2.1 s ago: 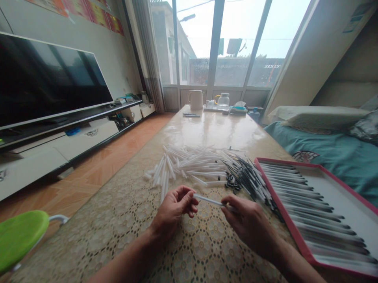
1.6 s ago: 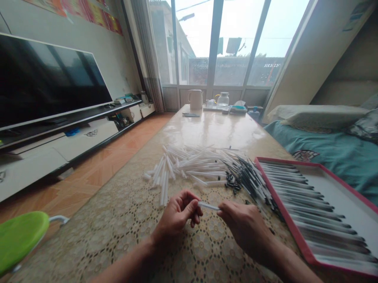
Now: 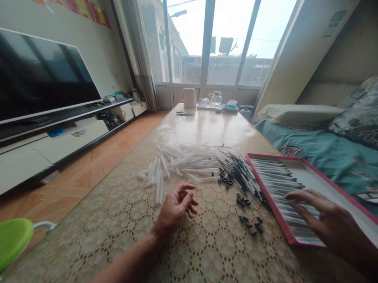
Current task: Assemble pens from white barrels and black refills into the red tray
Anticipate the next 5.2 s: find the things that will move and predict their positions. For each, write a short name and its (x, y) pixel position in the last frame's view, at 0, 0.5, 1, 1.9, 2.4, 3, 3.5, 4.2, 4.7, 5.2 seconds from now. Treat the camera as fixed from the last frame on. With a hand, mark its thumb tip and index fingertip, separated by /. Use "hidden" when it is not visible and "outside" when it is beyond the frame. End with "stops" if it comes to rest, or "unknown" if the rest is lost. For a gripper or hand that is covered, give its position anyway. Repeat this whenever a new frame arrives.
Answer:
white pen barrel: (207, 180) (202, 181) (187, 195) (183, 190) (174, 186) (188, 195) (183, 187) (185, 189) stops
left hand: (196, 192)/(195, 189) (199, 197)/(199, 198) (195, 193)/(200, 195) (187, 188)/(185, 189) (176, 185)/(177, 186) (193, 194)/(196, 194) (184, 188)/(187, 188) (188, 189)/(190, 188) (189, 190)/(190, 188) (191, 190)/(192, 189)
right hand: (287, 204)/(284, 202) (216, 179)/(212, 180) (210, 192)/(208, 197) (239, 184)/(238, 186) (222, 196)/(225, 198) (212, 195)/(208, 192) (226, 187)/(226, 188) (213, 186)/(212, 186) (208, 193)/(209, 192) (207, 193)/(208, 194)

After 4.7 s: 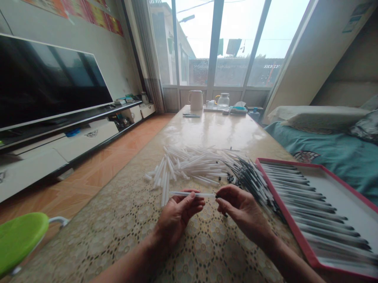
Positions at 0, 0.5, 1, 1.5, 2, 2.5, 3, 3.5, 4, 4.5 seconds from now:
white pen barrel: (193, 194) (194, 196) (195, 197) (195, 196) (195, 196) (195, 197) (195, 196) (197, 200) (217, 182) (214, 183)
left hand: (196, 194)/(197, 193) (198, 195)/(199, 194) (199, 197)/(201, 196) (199, 196)/(200, 196) (199, 196)/(200, 196) (198, 196)/(201, 196) (199, 197)/(201, 196) (205, 202)/(203, 198) (174, 200)/(185, 195) (152, 181)/(154, 182)
right hand: (216, 199)/(217, 199) (216, 199)/(216, 200) (220, 195)/(221, 213) (217, 200)/(217, 210) (217, 201)/(218, 210) (218, 200)/(219, 213) (218, 201)/(218, 211) (214, 207)/(211, 208) (227, 193)/(224, 197) (227, 194)/(222, 191)

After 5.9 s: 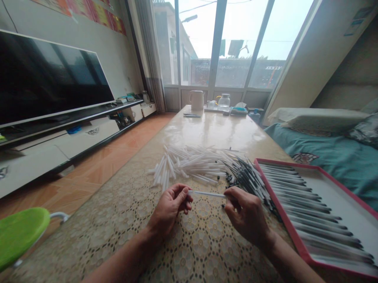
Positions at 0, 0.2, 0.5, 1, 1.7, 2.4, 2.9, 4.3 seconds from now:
white pen barrel: (208, 194) (208, 196) (207, 200) (208, 205) (278, 166) hidden hidden hidden
left hand: (190, 189)/(191, 191) (192, 191)/(192, 193) (196, 194)/(193, 197) (197, 201)/(196, 201) (197, 194)/(192, 183) (198, 194)/(195, 187) (196, 196)/(196, 194) (186, 188)/(188, 190)
right hand: (229, 202)/(226, 203) (225, 203)/(221, 203) (215, 206)/(218, 210) (213, 208)/(217, 220) (269, 167)/(265, 168) (279, 161)/(277, 167) (222, 175)/(220, 175) (243, 186)/(243, 189)

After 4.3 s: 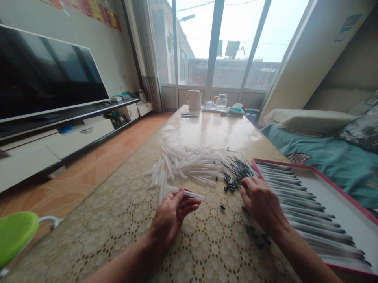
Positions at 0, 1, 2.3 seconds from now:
white pen barrel: (185, 193) (193, 197) (191, 194)
small black pen tip: (223, 208) hidden (217, 198)
left hand: (185, 190)/(187, 192) (193, 195)/(198, 196) (190, 193)/(191, 192)
right hand: (242, 187)/(242, 189) (221, 203)/(215, 198) (217, 200)/(216, 199)

